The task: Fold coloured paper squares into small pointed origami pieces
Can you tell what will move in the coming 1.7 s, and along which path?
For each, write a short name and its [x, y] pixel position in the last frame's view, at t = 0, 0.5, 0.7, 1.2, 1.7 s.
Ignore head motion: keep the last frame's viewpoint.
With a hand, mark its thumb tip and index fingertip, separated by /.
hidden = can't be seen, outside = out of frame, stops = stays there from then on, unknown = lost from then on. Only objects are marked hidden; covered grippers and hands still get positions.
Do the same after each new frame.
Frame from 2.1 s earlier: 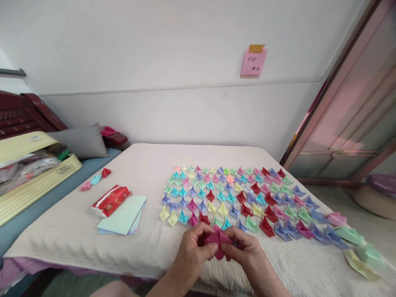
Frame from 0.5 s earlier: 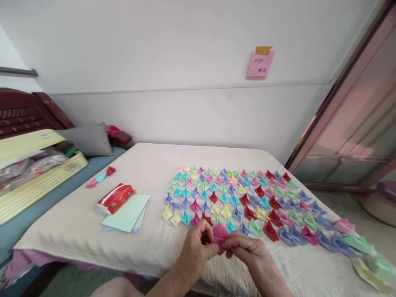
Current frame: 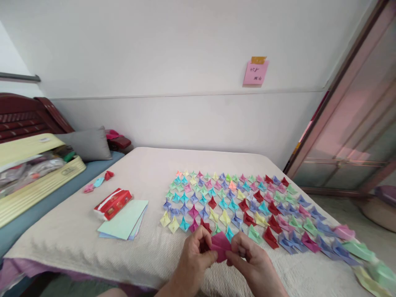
left hand: [217, 254]/[208, 249] [210, 244]/[207, 231] [209, 239]/[205, 228] [214, 240]/[209, 230] [219, 244]/[214, 228]
right hand: [225, 251]/[235, 259] [222, 249]/[236, 257] [221, 251]/[234, 258] [224, 247]/[235, 253] [233, 248]/[231, 230]

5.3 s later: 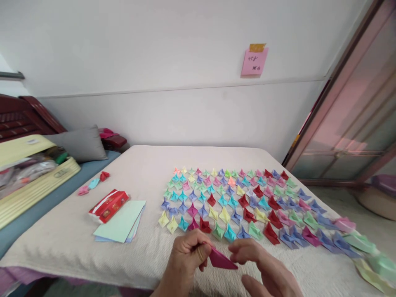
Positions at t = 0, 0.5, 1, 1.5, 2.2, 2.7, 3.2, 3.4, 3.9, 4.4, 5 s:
left hand: [211, 244]/[213, 255] [218, 253]/[220, 265] [213, 246]/[212, 267] [229, 264]/[224, 270] [231, 262]/[226, 269] [226, 261]/[222, 270] [225, 261]/[223, 266] [237, 281]/[226, 255] [226, 265]/[225, 263] [226, 260]/[220, 262] [228, 266]/[221, 259]
right hand: [241, 271]/[240, 269] [227, 266]/[223, 266] [227, 265]/[228, 284] [231, 262]/[236, 279] [233, 259]/[233, 267] [231, 263]/[229, 269] [226, 265]/[227, 268] [229, 259]/[233, 268] [229, 260]/[229, 263] [222, 259]/[228, 270] [223, 258]/[232, 268]

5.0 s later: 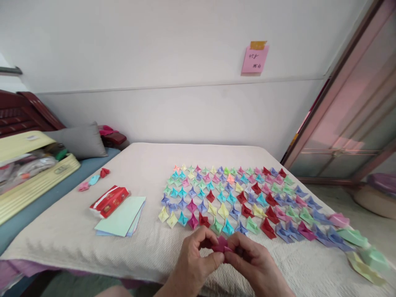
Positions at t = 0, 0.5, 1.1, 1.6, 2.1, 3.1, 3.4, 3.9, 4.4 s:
left hand: [226, 256]/[220, 250] [218, 242]/[210, 232] [221, 242]/[213, 240] [221, 252]/[213, 244] [222, 249]/[222, 248] [228, 251]/[228, 258] [223, 249]/[227, 253] [223, 249]/[228, 253] [219, 247]/[226, 250]
right hand: [221, 249]/[230, 259] [213, 252]/[220, 259] [218, 249]/[223, 240] [219, 250]/[224, 245] [222, 248]/[225, 250] [231, 253]/[234, 255] [232, 252]/[236, 256] [231, 248]/[231, 250] [234, 246]/[231, 250]

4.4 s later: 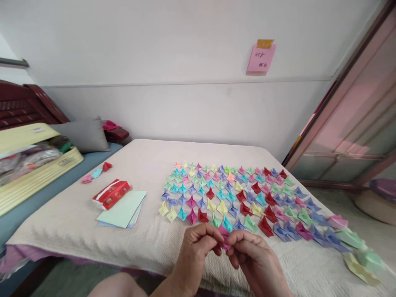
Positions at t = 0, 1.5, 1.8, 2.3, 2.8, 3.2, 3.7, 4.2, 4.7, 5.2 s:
magenta origami paper: [225, 238] [222, 244] [225, 237] [219, 232] [226, 233] [223, 238] [227, 245] [230, 245] [231, 249] [233, 250]
left hand: [218, 240]/[224, 243] [226, 243]/[218, 224] [227, 239]/[217, 223] [214, 234]/[217, 242] [222, 236]/[220, 233] [223, 237]/[221, 241] [225, 243]/[224, 250] [238, 252]/[231, 249] [228, 247]/[223, 257] [232, 253]/[228, 269]
right hand: [232, 239]/[229, 242] [226, 239]/[232, 246] [232, 233]/[237, 243] [225, 240]/[219, 232] [228, 230]/[226, 236] [221, 236]/[223, 242] [228, 244]/[229, 248] [235, 247]/[237, 257] [238, 243]/[231, 238] [231, 253]/[233, 258]

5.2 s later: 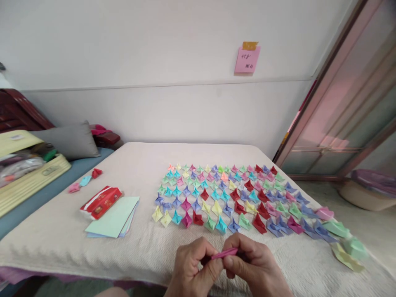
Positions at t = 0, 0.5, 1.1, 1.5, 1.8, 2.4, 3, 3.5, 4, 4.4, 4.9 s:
magenta origami paper: [225, 253] [224, 259] [215, 255] [219, 245] [221, 246] [215, 243] [219, 238] [218, 244] [215, 235] [214, 231] [207, 235]
left hand: [224, 257]/[221, 273] [217, 250]/[218, 268] [226, 255]/[214, 270] [225, 254]/[222, 240] [214, 237]/[216, 247] [213, 236]/[214, 243] [207, 230]/[209, 231] [211, 240]/[217, 246] [202, 231]/[201, 235] [208, 231]/[202, 222] [200, 230]/[198, 223]
right hand: [223, 256]/[225, 261] [224, 245]/[227, 261] [222, 243]/[227, 263] [224, 232]/[232, 251] [224, 227]/[227, 251] [226, 248]/[216, 248] [233, 234]/[234, 244] [229, 240]/[231, 251] [234, 231]/[232, 236] [231, 237]/[229, 243] [222, 243]/[217, 247]

